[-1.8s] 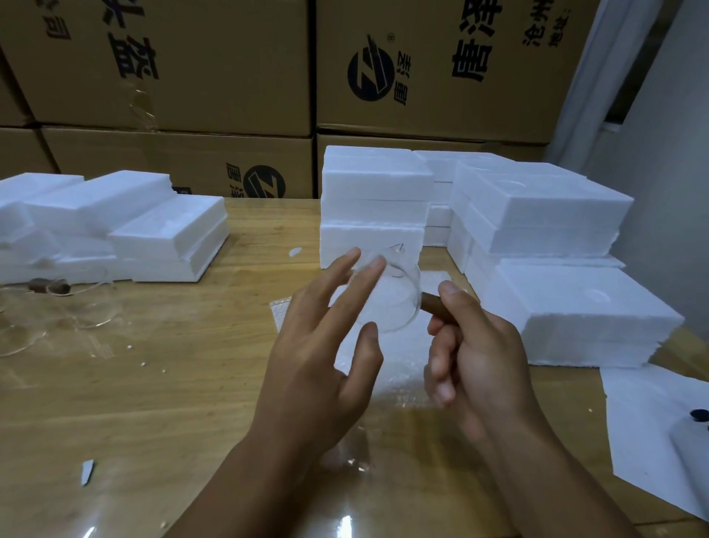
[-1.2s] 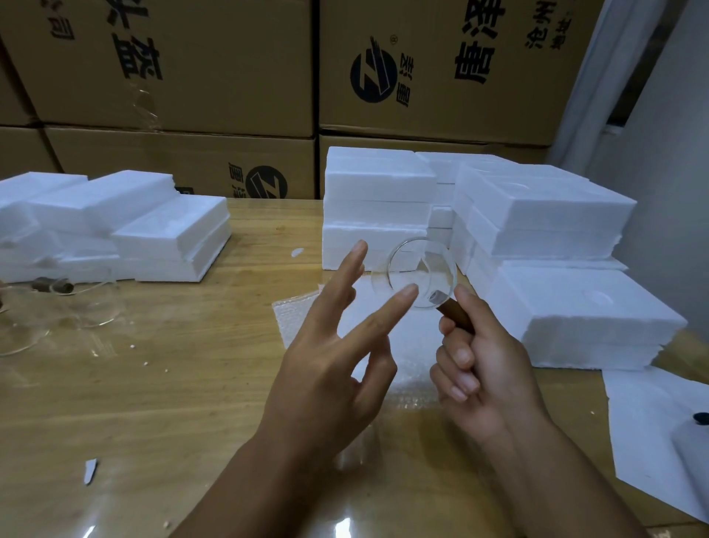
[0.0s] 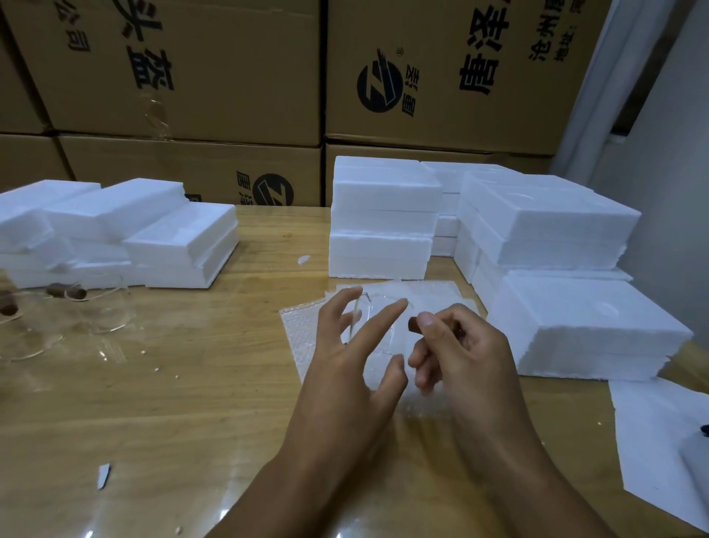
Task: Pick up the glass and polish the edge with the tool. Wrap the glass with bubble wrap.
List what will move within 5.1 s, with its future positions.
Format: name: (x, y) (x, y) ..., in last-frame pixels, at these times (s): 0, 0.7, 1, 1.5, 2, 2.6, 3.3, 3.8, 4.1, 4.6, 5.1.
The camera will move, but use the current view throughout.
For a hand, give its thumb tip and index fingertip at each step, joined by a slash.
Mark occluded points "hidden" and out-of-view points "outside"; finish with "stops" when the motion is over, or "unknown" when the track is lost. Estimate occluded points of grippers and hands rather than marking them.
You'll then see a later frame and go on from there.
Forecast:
glass cup with wooden handle: (380, 324) (381, 324) (430, 296) (447, 295) (454, 298) (464, 302) (489, 304) (474, 304) (469, 306) (449, 308) (434, 308)
bubble wrap pouch: (382, 355) (382, 355) (372, 351) (370, 358) (367, 367) (344, 324) (347, 282) (334, 346) (333, 354) (322, 349) (305, 357)
left hand: (402, 361)/(414, 304) (411, 359)/(422, 306) (292, 296)/(307, 270) (317, 299)/(313, 299) (302, 311)/(294, 308) (291, 268)/(291, 259) (291, 375)/(304, 356) (321, 397)/(327, 378) (310, 389)/(315, 395) (328, 402)/(331, 418) (287, 350)/(296, 366)
right hand: (423, 315)/(413, 332) (433, 326)/(419, 310) (481, 306)/(473, 292) (486, 306)/(481, 293) (492, 307)/(484, 294) (492, 309)/(486, 298) (522, 311)/(512, 298) (512, 308)/(500, 297) (507, 306)/(496, 294) (495, 306)/(483, 294) (489, 304)/(477, 291)

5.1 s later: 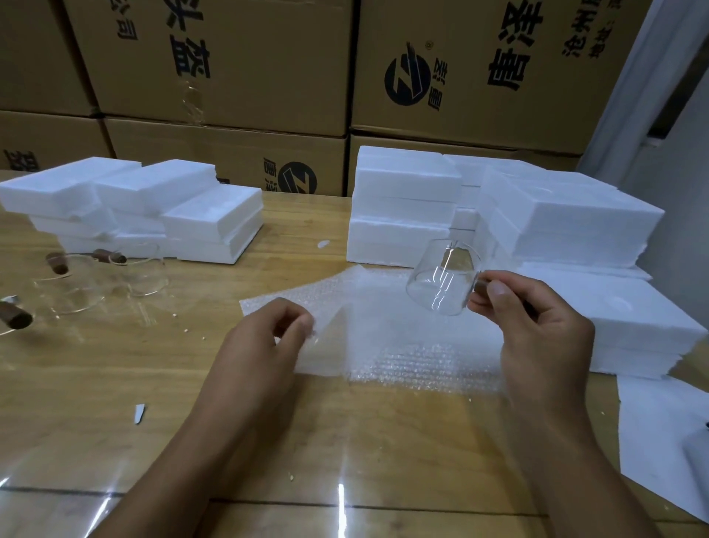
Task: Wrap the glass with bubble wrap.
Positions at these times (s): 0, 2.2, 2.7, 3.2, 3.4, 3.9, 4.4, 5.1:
glass cup with wooden handle: (443, 277) hidden hidden (298, 361) (298, 361) (294, 343) (297, 344) (271, 264)
bubble wrap pouch: (321, 322) hidden (344, 416) (349, 403) (340, 412) (313, 407) (325, 400) (371, 225)

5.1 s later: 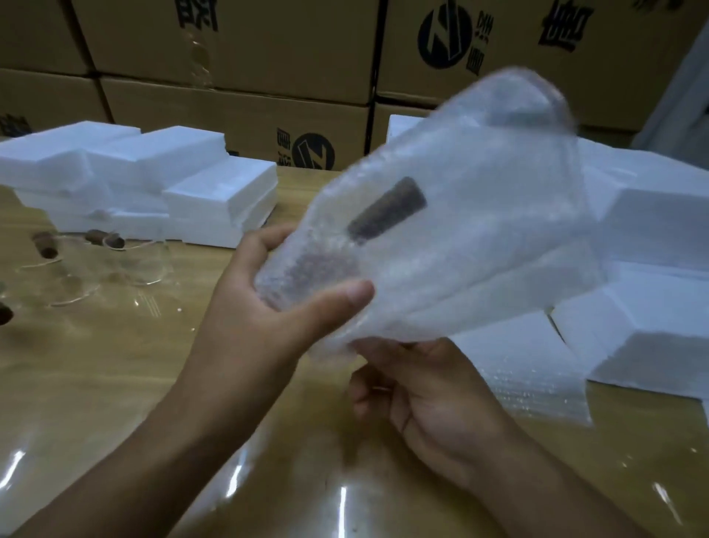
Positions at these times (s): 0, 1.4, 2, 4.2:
glass cup with wooden handle: (310, 272) (332, 337) (364, 348) (364, 376)
bubble wrap pouch: (443, 216) (338, 241) (336, 257) (365, 373)
left hand: (358, 295)/(329, 227) (325, 295)/(373, 298) (402, 359)/(384, 316) (385, 455)/(419, 350)
right hand: (354, 357)/(339, 367) (360, 366)/(354, 318) (339, 355)/(383, 331) (393, 418)/(390, 380)

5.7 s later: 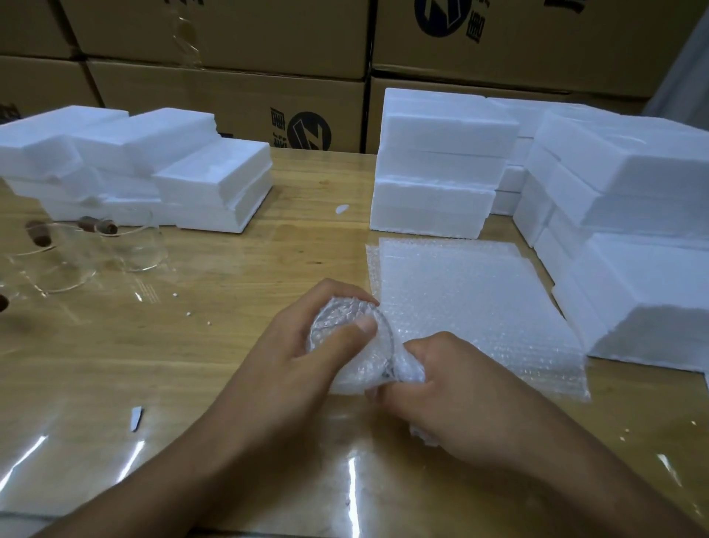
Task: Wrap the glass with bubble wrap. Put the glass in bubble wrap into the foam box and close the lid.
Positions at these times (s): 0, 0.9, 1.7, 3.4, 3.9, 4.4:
glass cup with wooden handle: (350, 342) (351, 346) (362, 334) (358, 359) (333, 362) (299, 365)
bubble wrap pouch: (360, 349) (360, 354) (368, 342) (365, 360) (341, 365) (309, 373)
white foam box base: (145, 139) (145, 139) (145, 139) (146, 24) (221, 190) (340, 452)
left hand: (368, 318)/(378, 307) (339, 298)/(373, 313) (351, 303)/(374, 275) (109, 49)/(109, 62) unknown
right hand: (368, 380)/(381, 392) (372, 380)/(395, 397) (377, 369)/(394, 390) (369, 384)/(382, 376) unknown

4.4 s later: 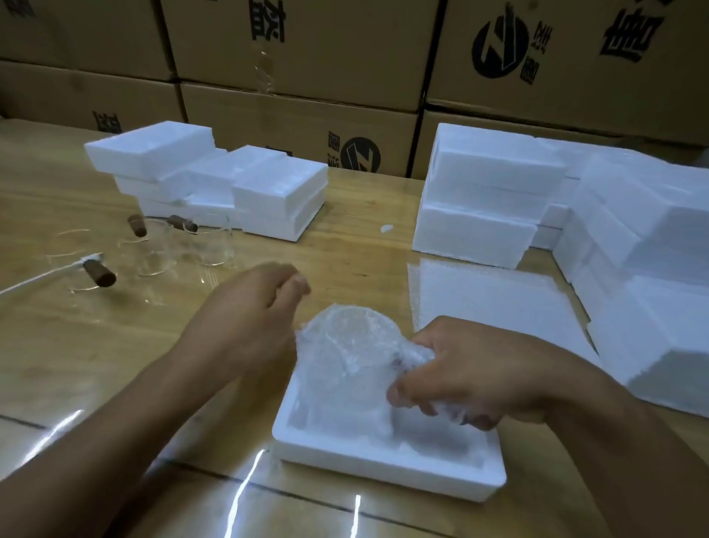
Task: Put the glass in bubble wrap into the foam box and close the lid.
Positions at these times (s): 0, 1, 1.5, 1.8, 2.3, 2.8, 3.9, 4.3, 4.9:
glass cup with wooden handle: (349, 361) (348, 395) (351, 394) (351, 395) (353, 390) (349, 384) (352, 389) stops
bubble wrap pouch: (357, 368) (367, 396) (375, 400) (379, 403) (367, 400) (365, 394) (376, 403) stops
white foam box lid: (150, 149) (150, 149) (150, 149) (150, 149) (150, 149) (150, 149) (181, 148) (287, 65) (418, 336)
left hand: (302, 275)/(310, 305) (363, 419)/(396, 347) (365, 424)/(398, 345) (364, 423)/(396, 346) (360, 435)/(381, 320) (348, 440)/(370, 329) (164, 170)/(148, 156) (104, 73)/(105, 81) (325, 281)/(352, 293)
right hand: (393, 406)/(413, 399) (378, 428)/(402, 426) (396, 422)/(424, 407) (415, 433)/(434, 407) (421, 434)/(422, 418) (403, 428)/(450, 423) (490, 275)/(487, 321) (542, 214)/(519, 219) (500, 314)/(475, 298)

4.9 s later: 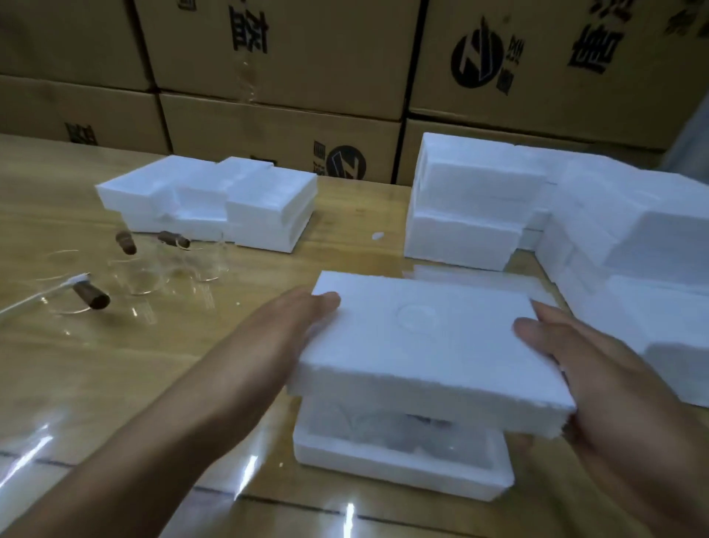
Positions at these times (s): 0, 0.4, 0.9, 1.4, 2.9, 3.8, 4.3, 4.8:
glass cup with wooden handle: (366, 422) (366, 422) (366, 422) (366, 422) (355, 394) (353, 392) hidden hidden
bubble wrap pouch: (393, 429) (393, 429) (393, 429) (393, 429) (387, 407) (386, 405) hidden hidden
white foam box lid: (430, 346) (415, 374) (421, 383) (455, 339) (483, 336) (485, 342) (429, 385) (418, 396)
left hand: (335, 297)/(361, 307) (319, 331)/(356, 328) (329, 337)/(371, 327) (365, 308)/(377, 239) (377, 441)/(371, 347) (377, 438)/(368, 344) (335, 443)/(324, 291) (340, 451)/(331, 308)
right hand: (505, 322)/(482, 308) (495, 343)/(467, 336) (508, 344)/(485, 321) (554, 337)/(498, 355) (559, 325)/(550, 346) (554, 327)/(537, 336) (507, 342)/(484, 360) (504, 351)/(484, 360)

